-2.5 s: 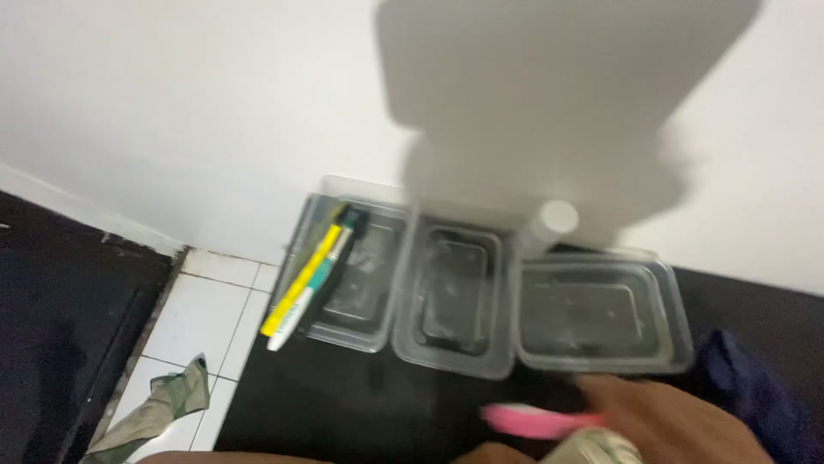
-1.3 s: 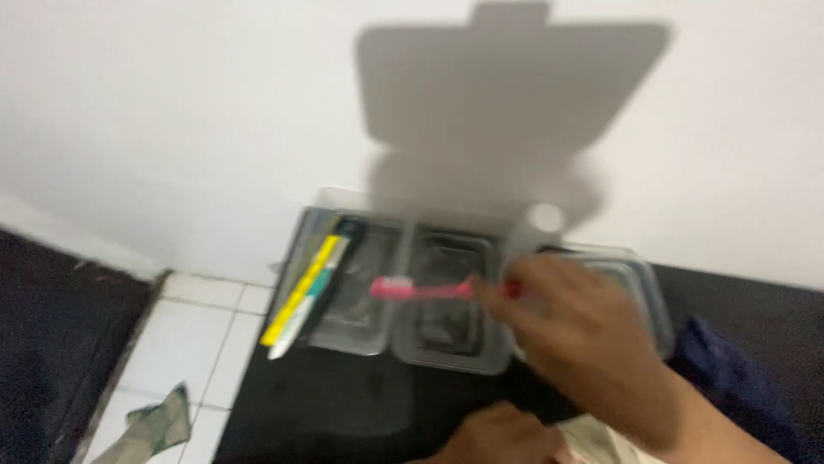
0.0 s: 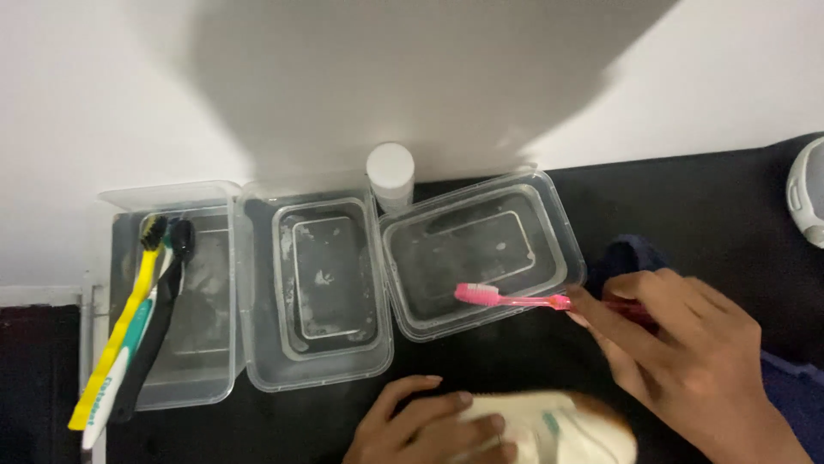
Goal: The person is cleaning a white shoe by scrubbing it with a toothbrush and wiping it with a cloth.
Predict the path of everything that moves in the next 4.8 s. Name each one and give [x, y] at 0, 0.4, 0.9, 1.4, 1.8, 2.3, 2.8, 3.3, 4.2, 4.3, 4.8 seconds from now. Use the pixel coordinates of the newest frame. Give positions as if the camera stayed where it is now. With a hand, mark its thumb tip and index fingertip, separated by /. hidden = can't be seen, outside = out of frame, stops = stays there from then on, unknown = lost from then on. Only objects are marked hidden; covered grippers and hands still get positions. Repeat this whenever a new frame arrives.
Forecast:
small white shoe: [541, 430] [530, 449] outside outside outside outside outside [530, 452] [527, 439] [528, 439] [520, 454]
left hand: [498, 447]/[518, 445] outside/[511, 460] outside outside outside outside outside outside/[472, 447] outside/[455, 391] outside/[454, 391] outside/[474, 428]
right hand: [583, 307]/[568, 296] [596, 313]/[572, 300] [592, 316]/[571, 305] [613, 302]/[581, 298] [599, 305]/[580, 309] [609, 304]/[582, 309] [599, 312]/[580, 308] [591, 311]/[572, 308] [587, 311]/[568, 313] [588, 310]/[568, 312] [574, 316]/[562, 317]

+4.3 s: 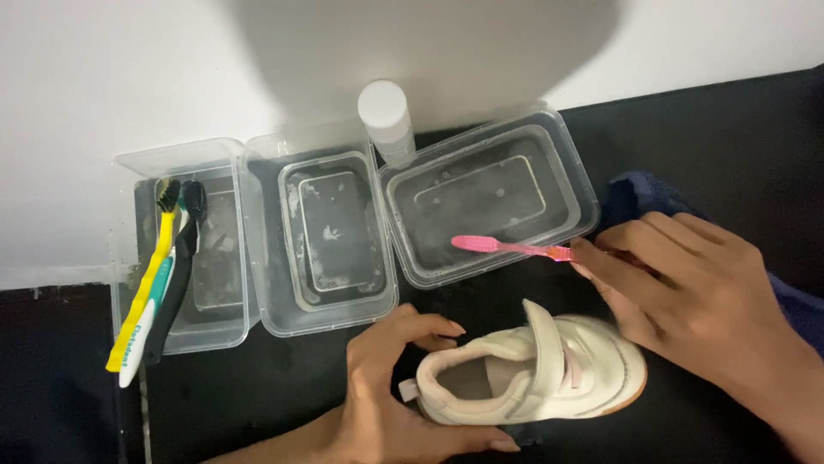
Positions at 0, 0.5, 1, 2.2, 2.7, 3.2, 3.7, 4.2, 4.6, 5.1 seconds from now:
pink toothbrush: [552, 253] [552, 251] [561, 250] [576, 309] [577, 319] [564, 320] [568, 326] [561, 331] [561, 333] [548, 401]
small white shoe: [529, 374] [518, 384] [509, 383] [527, 421] [530, 413] [511, 412] [508, 421] [506, 430] [517, 433] [514, 419]
left hand: [511, 445]/[455, 330] [510, 457]/[472, 361] [507, 447]/[490, 362] [470, 416]/[504, 361] [470, 384]/[495, 395] [474, 399]/[471, 427] [455, 446]/[486, 458] [482, 437]/[474, 455] [479, 443]/[490, 448] [472, 437]/[478, 433]
right hand: [599, 249]/[576, 252] [582, 255]/[569, 256] [617, 252]/[586, 240] [598, 325]/[549, 265] [590, 326]/[549, 272] [578, 328]/[544, 279] [589, 342]/[544, 284] [588, 345]/[540, 283] [588, 345]/[538, 288] [544, 411]/[487, 374]

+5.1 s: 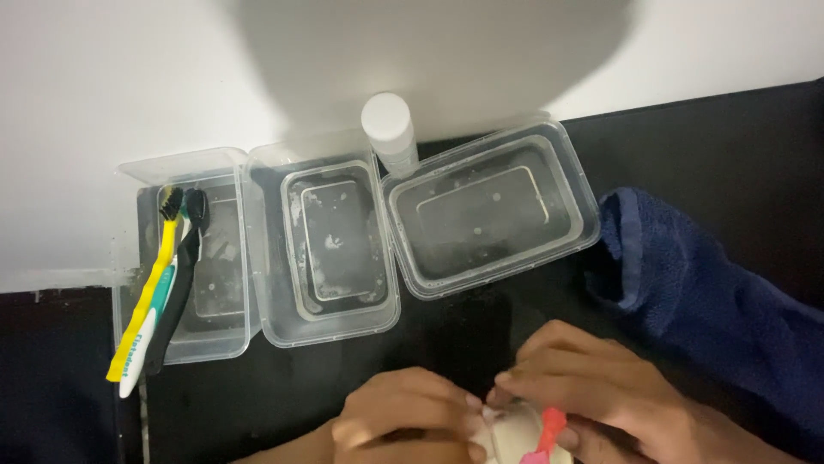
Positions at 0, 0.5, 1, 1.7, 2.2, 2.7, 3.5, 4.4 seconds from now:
pink toothbrush: [552, 420] [553, 428] [552, 371] [628, 338] [577, 360] [604, 360] [620, 362] [626, 357]
small white shoe: [518, 438] [510, 451] [501, 437] [489, 421] [486, 413] [487, 422] [495, 425] [488, 415]
left hand: [475, 455]/[482, 451] [464, 452]/outside outside/[485, 450] [495, 408]/[479, 369] [501, 411]/[494, 371] [465, 439]/[511, 410] [500, 437]/[510, 401] [500, 414]/[485, 386]
right hand: [548, 431]/[490, 391] [550, 446]/[495, 399] [550, 383]/[502, 335] [626, 349]/[578, 292] [568, 354]/[563, 329] [573, 334]/[620, 374] [583, 334]/[612, 373] [603, 329]/[621, 365]

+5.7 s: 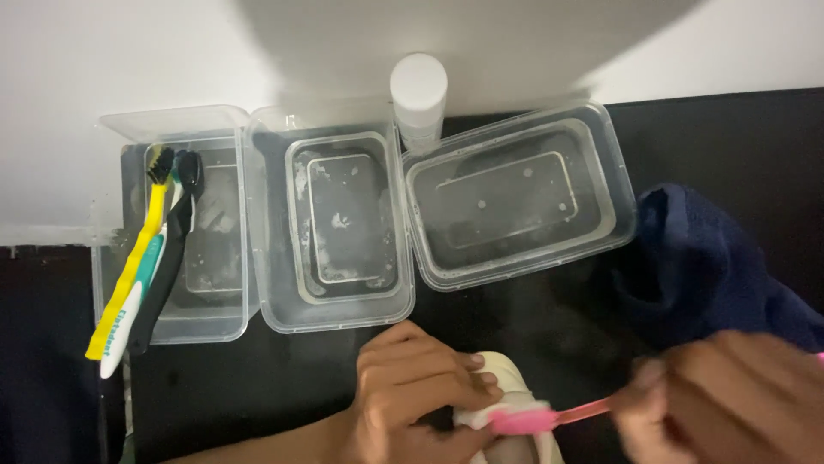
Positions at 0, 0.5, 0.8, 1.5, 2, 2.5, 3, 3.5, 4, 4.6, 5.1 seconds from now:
pink toothbrush: [657, 393] [625, 400] [616, 394] [640, 378] [622, 378] [638, 372] [644, 373] [652, 372] [648, 387] [639, 377] [643, 374]
left hand: [509, 393]/[483, 412] [496, 398]/[486, 405] [513, 419]/[487, 407] [510, 394]/[490, 413] [507, 432]/[495, 418] [502, 454]/[498, 431] [484, 448]/[502, 432] [486, 442]/[505, 432] [488, 439]/[506, 433] [491, 454]/[509, 446] [492, 449]/[503, 454]
right hand: [646, 352]/[656, 413] [615, 355]/[637, 411] [603, 353]/[623, 398] [631, 342]/[652, 393] [626, 331]/[647, 378] [643, 325]/[668, 373] [651, 326]/[665, 369] [658, 325]/[665, 371] [653, 326]/[672, 380] [640, 324]/[669, 380] [639, 327]/[671, 380]

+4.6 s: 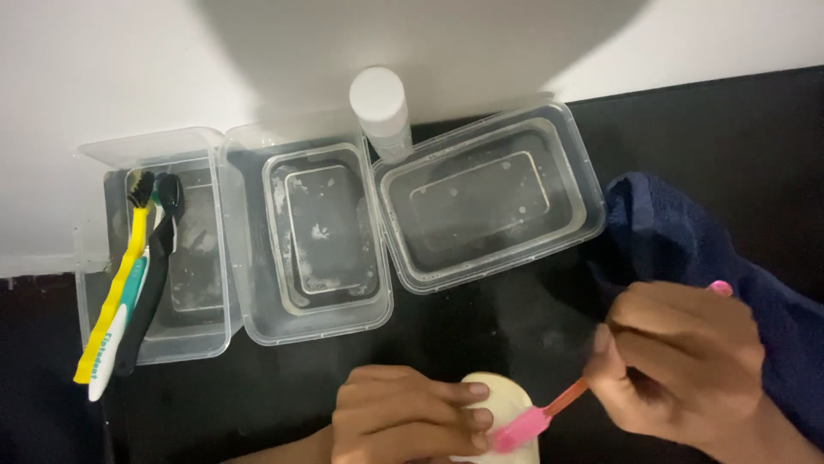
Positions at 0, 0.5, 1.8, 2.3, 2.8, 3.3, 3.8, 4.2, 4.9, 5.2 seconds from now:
pink toothbrush: [608, 367] [611, 364] [637, 359] [633, 363] [642, 346] [608, 381] [626, 351] [595, 387] [616, 340] [613, 342]
small white shoe: [496, 425] [493, 427] [501, 421] [506, 425] [497, 420] [491, 421] [478, 419] stops
left hand: [460, 450]/[483, 442] [463, 445]/[478, 450] [465, 410]/[467, 423] [463, 434]/[474, 431] [471, 405]/[464, 419] [496, 414]/[482, 394] [507, 412]/[500, 377] [504, 409]/[501, 380] [501, 416]/[498, 376] [506, 415]/[499, 375]
right hand: [605, 316]/[638, 369] [603, 318]/[640, 368] [632, 307]/[669, 365] [628, 317]/[680, 370] [628, 308]/[680, 357] [602, 327]/[630, 378] [614, 322]/[630, 360] [593, 346]/[597, 375] [600, 306]/[643, 367] [599, 319]/[631, 360]

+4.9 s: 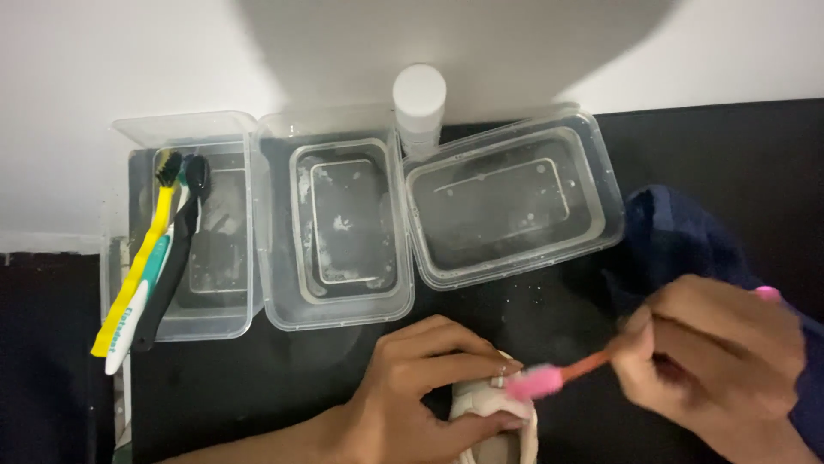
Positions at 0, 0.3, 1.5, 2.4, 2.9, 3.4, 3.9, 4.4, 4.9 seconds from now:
pink toothbrush: [639, 343] [635, 345] [581, 382] [579, 367] [588, 359] [606, 359] [568, 371] [598, 352] [592, 347]
left hand: [519, 413]/[518, 373] [524, 413]/[519, 373] [492, 400]/[469, 401] [498, 396]/[483, 403] [501, 395]/[484, 402] [497, 387]/[484, 400] [484, 393]/[480, 395] [502, 390]/[482, 396] [504, 389]/[487, 389]
right hand: [625, 309]/[662, 371] [623, 322]/[649, 364] [540, 400]/[555, 347] [539, 383]/[544, 339] [537, 389]/[544, 346] [579, 346]/[558, 335] [541, 392]/[534, 344] [555, 393]/[557, 324] [551, 382]/[556, 321]

